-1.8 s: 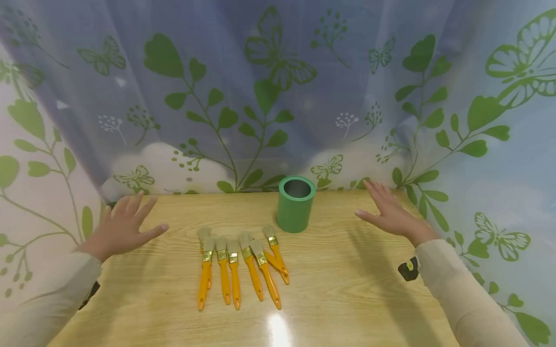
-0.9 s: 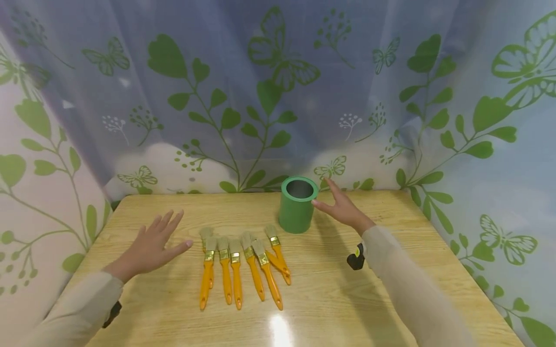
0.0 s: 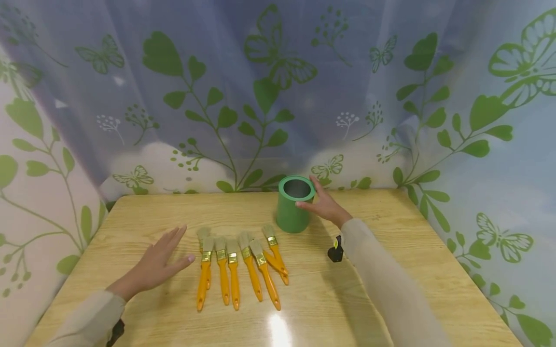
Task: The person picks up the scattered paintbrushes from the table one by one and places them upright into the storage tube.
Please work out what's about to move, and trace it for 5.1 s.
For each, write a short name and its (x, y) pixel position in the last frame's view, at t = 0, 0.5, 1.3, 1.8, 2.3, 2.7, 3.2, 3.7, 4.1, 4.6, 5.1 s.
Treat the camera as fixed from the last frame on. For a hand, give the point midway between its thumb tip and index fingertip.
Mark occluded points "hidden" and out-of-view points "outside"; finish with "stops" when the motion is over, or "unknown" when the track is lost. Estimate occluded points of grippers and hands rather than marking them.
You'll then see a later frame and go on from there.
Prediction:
orange-handled paintbrush: (204, 275) (204, 275) (204, 275) (203, 274) (202, 272) (199, 271) (193, 251) (207, 213) (224, 187) (251, 169) (270, 173)
left hand: (195, 238) (193, 237) (203, 247) (209, 253) (209, 255) (208, 254) (199, 233) (203, 200) (220, 181) (246, 167) (266, 171)

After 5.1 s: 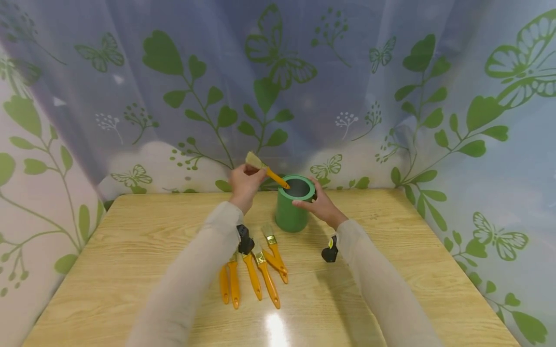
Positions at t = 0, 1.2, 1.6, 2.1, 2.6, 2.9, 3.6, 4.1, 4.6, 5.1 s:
orange-handled paintbrush: (269, 173) (284, 185) stops
orange-handled paintbrush: (207, 254) (207, 254) (207, 254) (207, 254) (207, 254) (207, 257) (206, 254) (204, 252) (205, 235) (213, 211)
left hand: (266, 170) (267, 181) (244, 185) (216, 202) (203, 227) (206, 237) (209, 241) (207, 241) (207, 222) (210, 202)

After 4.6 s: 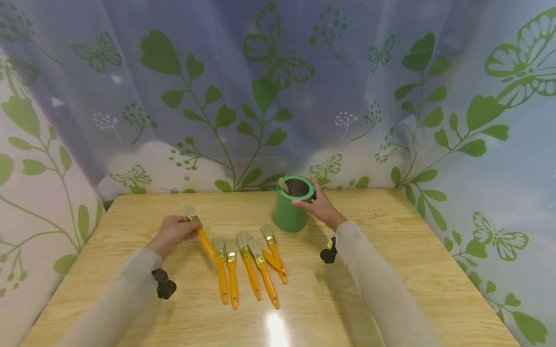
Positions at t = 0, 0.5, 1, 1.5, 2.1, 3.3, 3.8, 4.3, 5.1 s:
orange-handled paintbrush: (202, 236) (211, 212) (229, 189) (241, 176) (266, 172) (287, 190) (284, 186) stops
left hand: (206, 222) (209, 202) (222, 183) (233, 170) (257, 166) (283, 186) (267, 184) (236, 196) (217, 240)

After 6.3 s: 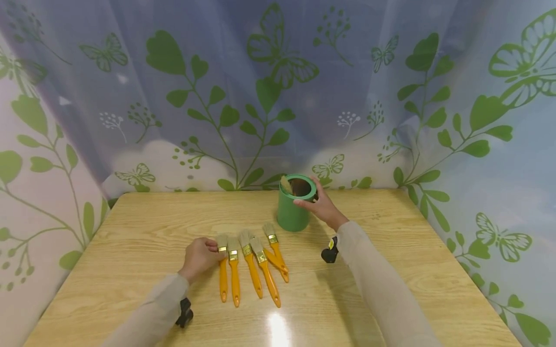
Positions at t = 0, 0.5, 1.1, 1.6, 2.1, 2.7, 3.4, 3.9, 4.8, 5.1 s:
orange-handled paintbrush: (223, 268) (219, 266) (212, 266) (215, 243) (234, 209) (255, 182) (279, 176) (291, 187) (298, 190) (298, 190)
left hand: (224, 248) (225, 249) (221, 248) (218, 222) (226, 198) (244, 175) (273, 172) (287, 177) (263, 185) (248, 197)

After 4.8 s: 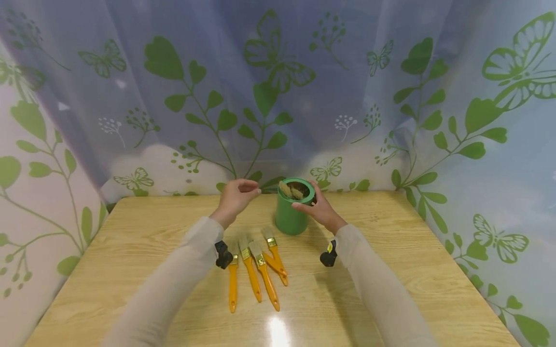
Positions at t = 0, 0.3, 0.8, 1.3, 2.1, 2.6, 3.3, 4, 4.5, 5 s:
orange-handled paintbrush: (233, 277) (233, 277) (233, 277) (233, 277) (229, 275) (224, 272) (211, 243) (228, 197) (247, 169) (269, 167)
left hand: (261, 188) (246, 200) (229, 230) (231, 251) (234, 257) (232, 256) (218, 224) (224, 186) (239, 163) (263, 160)

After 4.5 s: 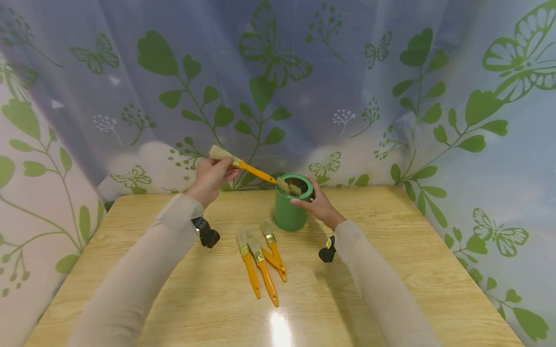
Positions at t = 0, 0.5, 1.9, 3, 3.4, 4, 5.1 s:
orange-handled paintbrush: (244, 166) (266, 163) (287, 178) stops
left hand: (237, 160) (260, 156) (274, 171) (236, 215) (238, 241) (247, 248) (244, 250)

